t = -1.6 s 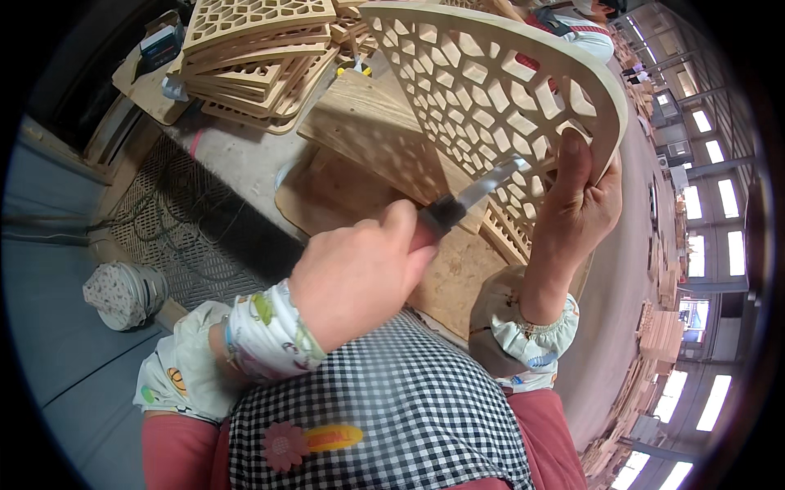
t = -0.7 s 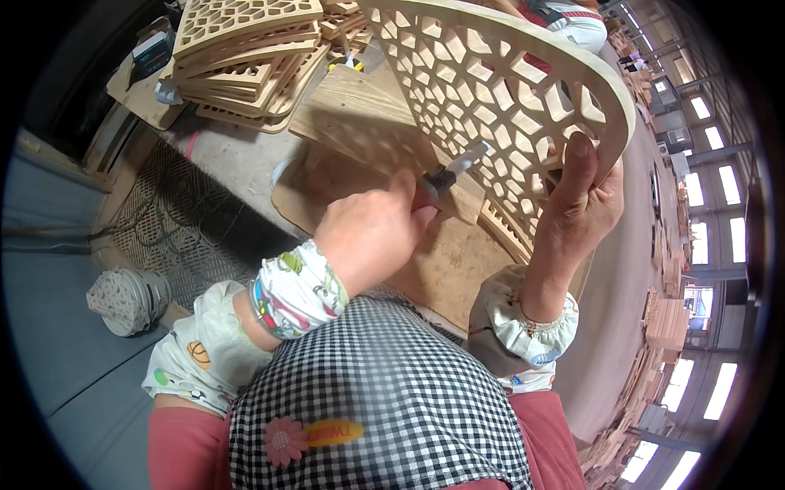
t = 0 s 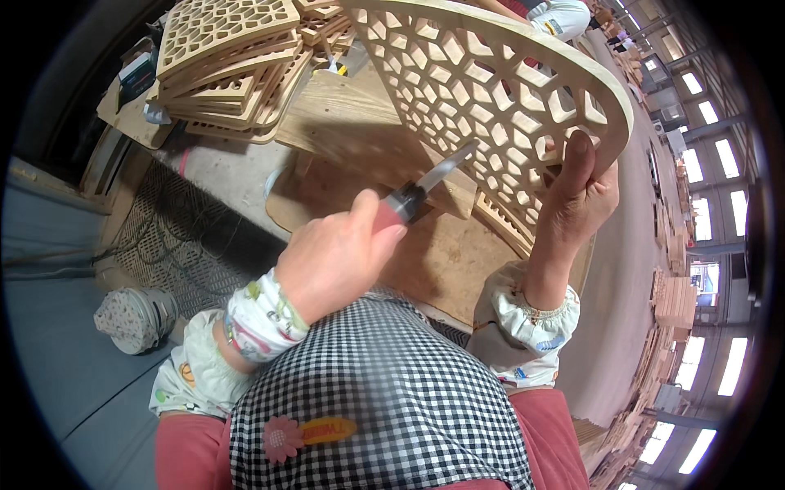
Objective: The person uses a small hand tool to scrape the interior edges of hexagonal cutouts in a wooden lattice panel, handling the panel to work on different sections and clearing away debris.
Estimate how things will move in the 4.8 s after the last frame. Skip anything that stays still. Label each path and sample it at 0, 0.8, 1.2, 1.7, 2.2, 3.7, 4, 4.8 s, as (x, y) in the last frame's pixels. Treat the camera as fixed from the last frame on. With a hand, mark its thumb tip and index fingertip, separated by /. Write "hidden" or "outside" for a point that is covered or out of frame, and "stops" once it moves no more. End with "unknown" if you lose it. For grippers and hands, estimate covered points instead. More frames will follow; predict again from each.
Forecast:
wooden lattice panel: (488, 96) (496, 101) (491, 96) (474, 97) (468, 95) (483, 102) (479, 99) (456, 97)
red-handled power file tool: (404, 203) (437, 193) (425, 200) (432, 213) (438, 214) (439, 218) (426, 226) (400, 163)
left hand: (395, 231)/(366, 222) (424, 222)/(399, 207) (413, 232)/(388, 218) (419, 245)/(393, 230) (428, 244)/(400, 228) (425, 241)/(400, 230) (413, 253)/(386, 243) (388, 195)/(365, 182)
right hand: (582, 125)/(569, 128) (582, 127)/(571, 127) (574, 114)/(564, 120) (553, 111)/(545, 111) (548, 101)/(539, 105) (563, 125)/(553, 127) (566, 134)/(553, 134) (566, 132)/(556, 131)

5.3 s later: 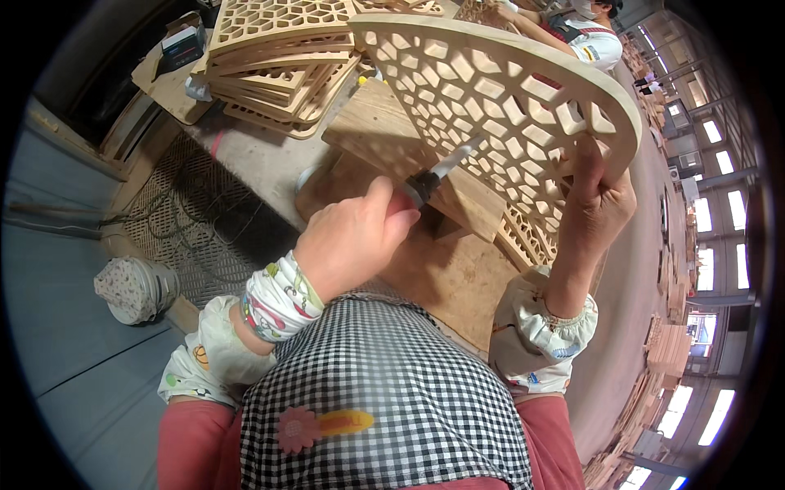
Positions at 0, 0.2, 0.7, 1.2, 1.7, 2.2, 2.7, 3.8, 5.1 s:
wooden lattice panel: (497, 116) (494, 111) (491, 106) (424, 91) (426, 92) (430, 90) (444, 91) (478, 96) (474, 99)
red-handled power file tool: (421, 187) (432, 181) (429, 178) (412, 171) (418, 167) (417, 169) (376, 238) (246, 138) (391, 206)
left hand: (407, 217)/(382, 208) (412, 211)/(398, 199) (402, 212)/(395, 205) (402, 200)/(378, 189) (412, 194)/(389, 186) (410, 197)/(387, 189) (345, 253)/(355, 242) (226, 171)/(258, 148) (369, 211)/(392, 208)
right hand: (580, 133)/(578, 134) (577, 124)/(574, 124) (562, 100)/(565, 102) (419, 32)/(460, 41) (427, 29)/(461, 36) (430, 27)/(467, 39) (443, 41)/(489, 47) (501, 78)/(533, 83) (510, 70)/(526, 81)

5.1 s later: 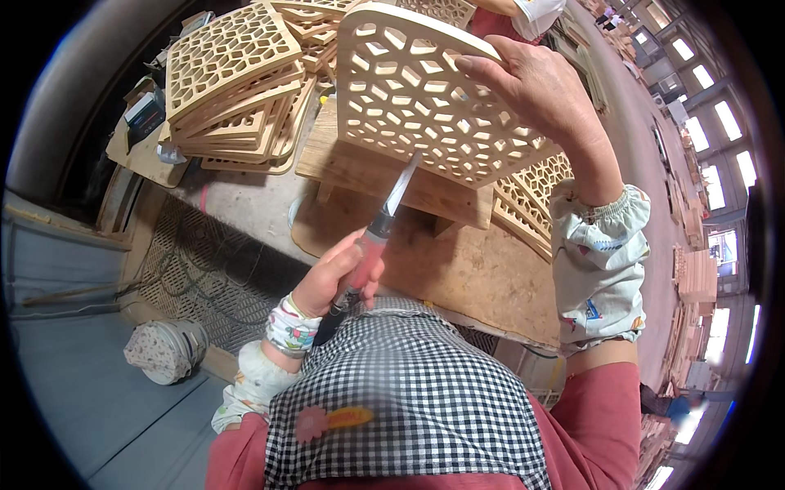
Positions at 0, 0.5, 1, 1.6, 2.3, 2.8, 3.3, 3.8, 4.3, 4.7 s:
wooden lattice panel: (432, 100) (433, 102) (437, 107) (440, 107) (442, 107) (433, 106) (402, 79) (403, 75) (469, 109) (456, 109)
red-handled power file tool: (379, 228) (401, 187) (415, 175) (420, 186) (419, 191) (418, 184) (416, 204) (400, 196) (399, 244) (402, 237)
left hand: (358, 240)/(382, 228) (401, 220)/(381, 194) (412, 207)/(389, 194) (420, 215)/(398, 204) (420, 215)/(397, 209) (420, 211)/(398, 204) (416, 236)/(398, 211) (402, 225)/(387, 193) (401, 281)/(391, 253) (414, 268)/(394, 228)
right hand: (460, 59)/(483, 64) (450, 65)/(483, 66) (451, 71)/(486, 66) (459, 59)/(494, 79) (458, 63)/(495, 77) (459, 66)/(466, 55) (408, 84)/(440, 89) (398, 71)/(413, 78) (533, 115)/(555, 114) (511, 158)/(522, 146)

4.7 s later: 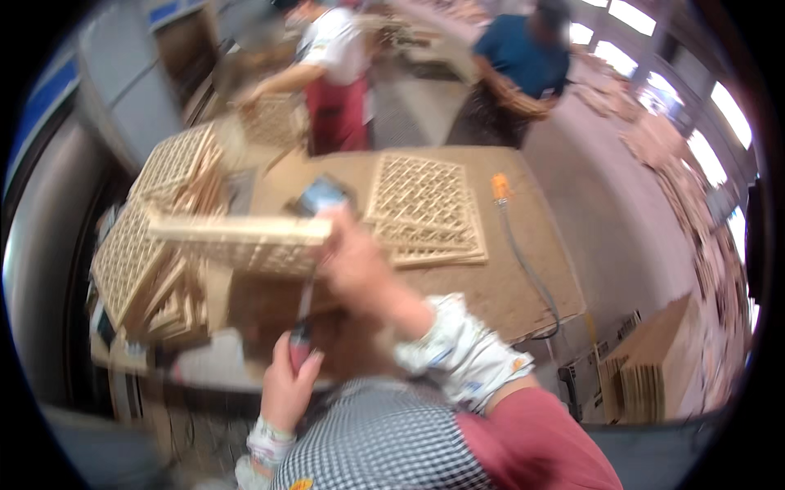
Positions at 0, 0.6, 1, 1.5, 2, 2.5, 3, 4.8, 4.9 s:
wooden lattice panel: (245, 241) (252, 245) (254, 235) (261, 218) (257, 222) (259, 233) (252, 234) (253, 223) (253, 225)
red-handled power file tool: (299, 337) (299, 323) (301, 321) (304, 330) (284, 349) (289, 352) (288, 352) (276, 361) (276, 361)
left hand: (318, 356)/(294, 333) (308, 335)/(298, 321) (309, 331)/(299, 314) (308, 349)/(306, 335) (293, 366)/(293, 361) (299, 367)/(300, 366) (298, 368)/(298, 365) (282, 384)/(280, 368) (283, 384)/(281, 369)
right hand: (306, 244)/(317, 225) (304, 256)/(316, 241) (305, 254)/(320, 240) (312, 234)/(327, 220) (315, 223)/(326, 214) (329, 211)/(334, 201) (322, 208)/(330, 191) (309, 231)/(323, 204) (311, 232)/(325, 205)

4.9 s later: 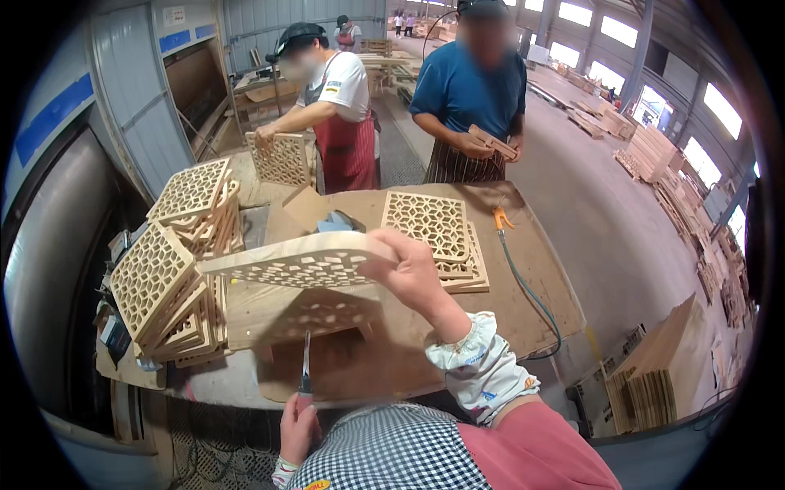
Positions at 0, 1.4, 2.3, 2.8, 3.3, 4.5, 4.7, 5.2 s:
wooden lattice panel: (298, 262) (321, 277) (314, 277) (312, 283) (311, 281) (315, 276) stops
red-handled power file tool: (304, 387) (321, 347) (319, 351) (312, 339) (311, 332) (284, 324) (288, 322) (289, 319)
left hand: (312, 409)/(309, 395) (329, 372)/(325, 354) (321, 376)/(316, 361) (318, 366)/(300, 348) (318, 360)/(301, 342) (290, 352)/(273, 338) (293, 348)/(278, 337) (294, 346)/(277, 336)
right hand: (354, 269)/(362, 244) (356, 265)/(391, 251) (354, 270)/(396, 260) (354, 277)/(392, 266) (356, 276)/(390, 264) (366, 264)/(397, 253) (366, 264)/(394, 254) (366, 259)/(400, 251)

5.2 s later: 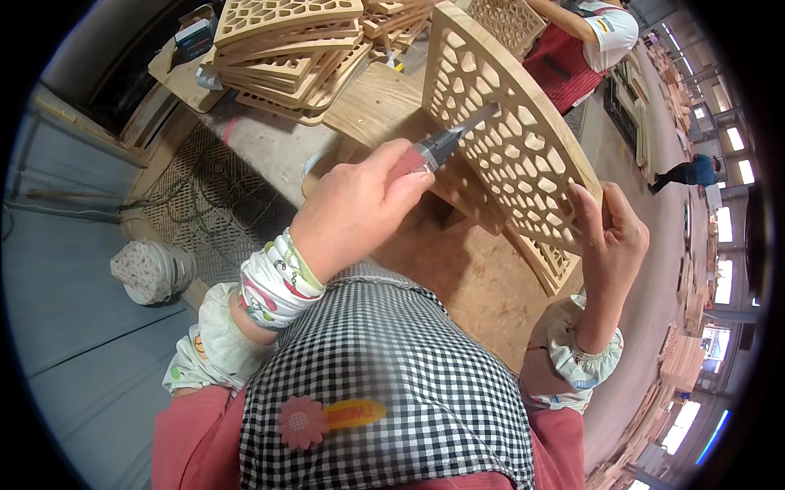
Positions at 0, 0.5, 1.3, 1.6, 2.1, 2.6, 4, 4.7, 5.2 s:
wooden lattice panel: (507, 135) (507, 133) (505, 137) (507, 131) (493, 129) (487, 131) (492, 132) (517, 120) (512, 129)
red-handled power file tool: (437, 148) (390, 146) (405, 131) (388, 148) (432, 170) (442, 174) (434, 176) (404, 193) (443, 183)
left hand: (417, 180)/(398, 152) (375, 175)/(360, 149) (390, 155)/(374, 133) (376, 176)/(368, 154) (400, 210)/(392, 161) (417, 214)/(407, 169) (407, 220)/(396, 170) (383, 230)/(379, 193) (426, 217)/(417, 174)
right hand: (572, 185)/(597, 213) (580, 184)/(599, 212) (579, 188)/(601, 216) (575, 179)/(599, 211) (552, 175)/(587, 215) (542, 181)/(584, 222) (545, 188)/(582, 226) (589, 165)/(606, 197) (574, 171)/(604, 209)

